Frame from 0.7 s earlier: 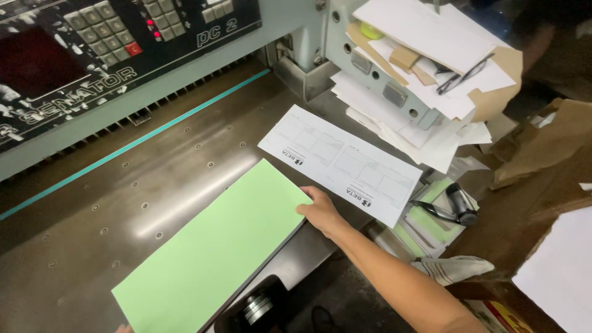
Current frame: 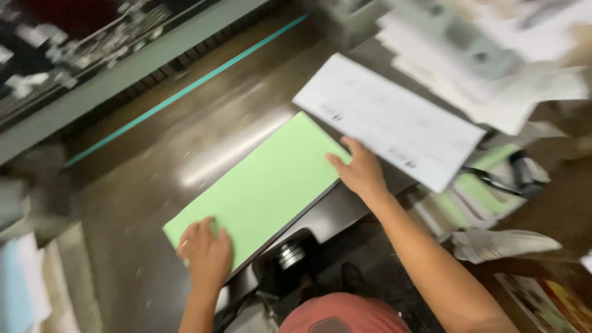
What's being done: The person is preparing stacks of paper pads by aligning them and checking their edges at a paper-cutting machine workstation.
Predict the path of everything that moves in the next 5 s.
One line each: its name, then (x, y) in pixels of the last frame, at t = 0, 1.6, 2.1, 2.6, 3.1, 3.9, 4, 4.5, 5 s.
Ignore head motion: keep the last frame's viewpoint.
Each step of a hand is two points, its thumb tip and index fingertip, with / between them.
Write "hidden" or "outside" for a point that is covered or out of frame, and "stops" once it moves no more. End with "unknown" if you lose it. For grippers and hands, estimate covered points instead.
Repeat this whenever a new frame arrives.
green-topped stack of paper pads: (257, 192) (259, 199) (276, 202) (247, 204) (226, 203) (229, 192) (219, 196) (224, 201) (222, 220)
left hand: (222, 232)/(210, 220) (168, 207)/(184, 207) (172, 211)/(194, 230) (160, 270)/(197, 283) (219, 291)/(259, 287) (129, 217)/(139, 213) (108, 205)/(140, 197) (117, 237)/(155, 229) (142, 285)/(147, 270)
right hand: (321, 164)/(332, 148) (312, 233)/(307, 236) (296, 237)/(292, 229) (290, 199)/(280, 202) (346, 184)/(332, 185) (315, 242)/(311, 238) (309, 239)/(305, 235) (327, 209)/(316, 209) (306, 244)/(321, 205)

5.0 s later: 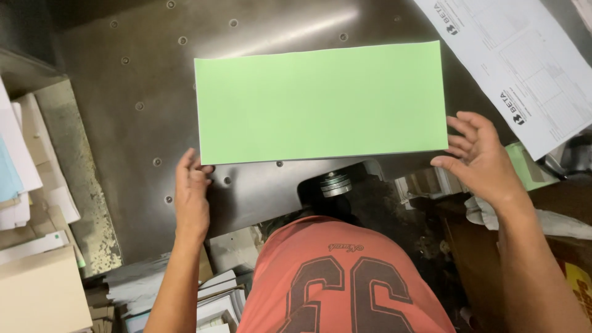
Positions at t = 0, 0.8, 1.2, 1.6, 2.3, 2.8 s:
green-topped stack of paper pads: (321, 103) (337, 107) (335, 104) (323, 101) (320, 100) (325, 100)
left hand: (197, 168)/(192, 150) (224, 172)/(208, 152) (222, 169)/(212, 153) (217, 166)/(208, 152) (217, 164)/(208, 148) (219, 167)/(195, 141)
right hand: (439, 156)/(460, 111) (444, 155)/(451, 137) (445, 148)/(453, 138) (436, 147)/(446, 132) (431, 143)/(441, 129) (435, 147)/(446, 118)

